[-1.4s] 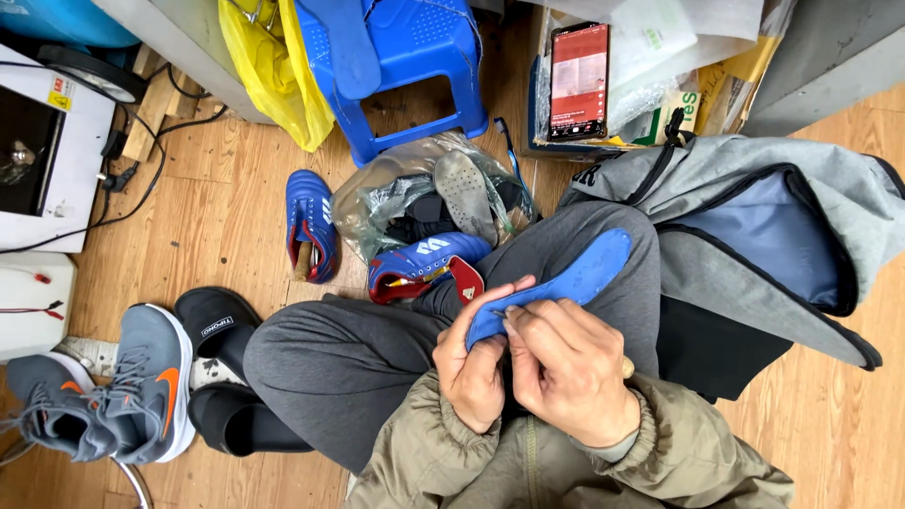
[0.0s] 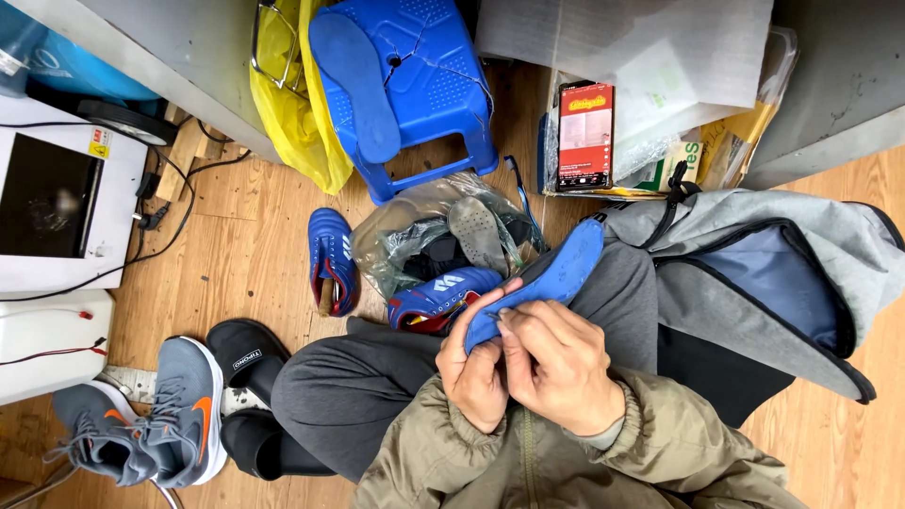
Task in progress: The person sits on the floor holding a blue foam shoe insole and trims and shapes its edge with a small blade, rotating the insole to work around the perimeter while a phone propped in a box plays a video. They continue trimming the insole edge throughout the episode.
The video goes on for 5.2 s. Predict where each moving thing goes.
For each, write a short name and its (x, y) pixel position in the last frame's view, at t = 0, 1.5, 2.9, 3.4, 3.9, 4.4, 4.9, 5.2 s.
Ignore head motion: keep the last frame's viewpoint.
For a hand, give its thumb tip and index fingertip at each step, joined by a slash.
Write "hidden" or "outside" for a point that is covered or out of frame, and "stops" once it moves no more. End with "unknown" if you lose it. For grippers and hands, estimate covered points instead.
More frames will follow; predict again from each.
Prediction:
blue foam insole: (546, 287) (536, 292) (531, 267) stops
small wooden-handled blade tool: hidden (570, 334) (557, 311) (554, 309) stops
left hand: (493, 339)/(502, 290) (484, 340)/(498, 291) (474, 323)/(491, 271) stops
right hand: (504, 325)/(505, 319) (500, 338)/(491, 325) (490, 315)/(483, 299) (489, 314)/(483, 299) (486, 314)/(479, 298) (487, 311)/(481, 298) stops

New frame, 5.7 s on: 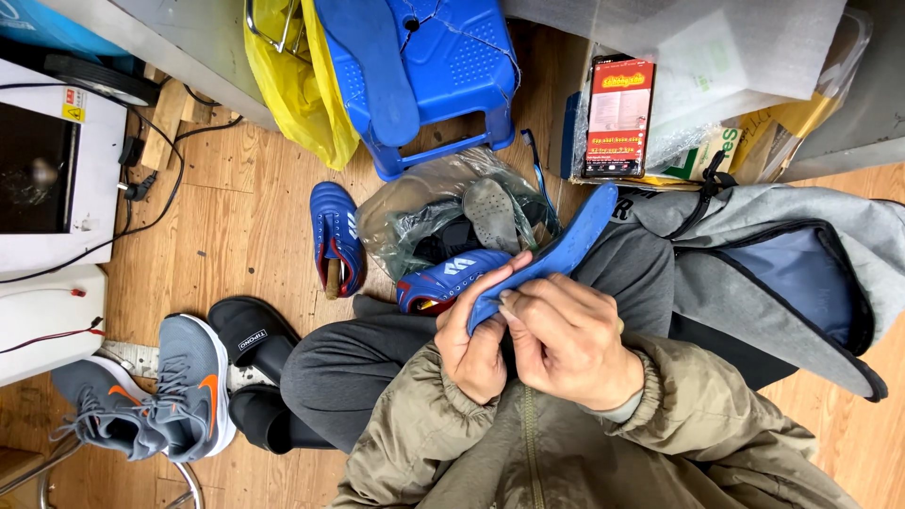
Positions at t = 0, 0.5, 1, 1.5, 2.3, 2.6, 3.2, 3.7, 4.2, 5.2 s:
blue foam insole: (556, 262) (557, 265) (555, 268) (535, 265) (463, 297) (466, 303) (432, 295) (368, 324) (412, 329) (565, 305)
small wooden-handled blade tool: (581, 318) hidden hidden hidden (546, 333) (553, 347) (556, 330) (566, 399) (581, 373) (621, 351)
left hand: (493, 313)/(510, 268) (495, 314)/(515, 269) (495, 314)/(517, 266) (481, 308)/(494, 259) (498, 296)/(497, 274) (511, 309)/(500, 293) (370, 291)/(396, 298) (311, 312)/(310, 281) (383, 319)/(385, 295) (509, 339)/(515, 297)
right hand: (510, 308)/(508, 302) (509, 306)/(510, 299) (517, 303)/(520, 295) (521, 292)/(531, 286) (529, 312)/(524, 315) (523, 314)/(519, 319) (534, 315)/(532, 318) (538, 463)/(515, 447) (513, 417)/(489, 398) (540, 343)/(535, 329)

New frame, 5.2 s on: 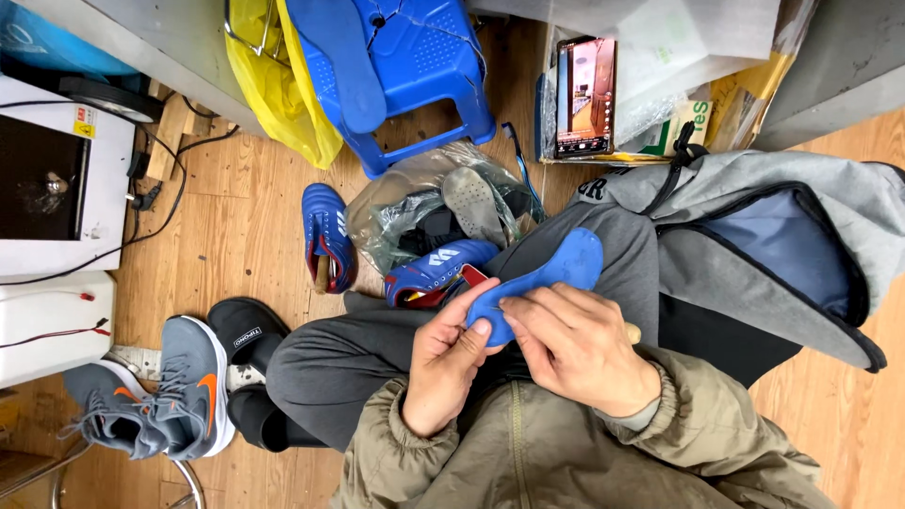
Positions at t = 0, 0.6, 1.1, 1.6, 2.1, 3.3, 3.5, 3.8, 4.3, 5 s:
small wooden-handled blade tool: (594, 325) (601, 342) (599, 332) (583, 331) (580, 331) (571, 329) stops
left hand: (488, 322)/(494, 282) (495, 341)/(500, 297) stops
right hand: (513, 321)/(506, 306) (523, 339)/(511, 319) (526, 336)/(512, 313) (520, 328)/(506, 311) (518, 335)/(502, 314) stops

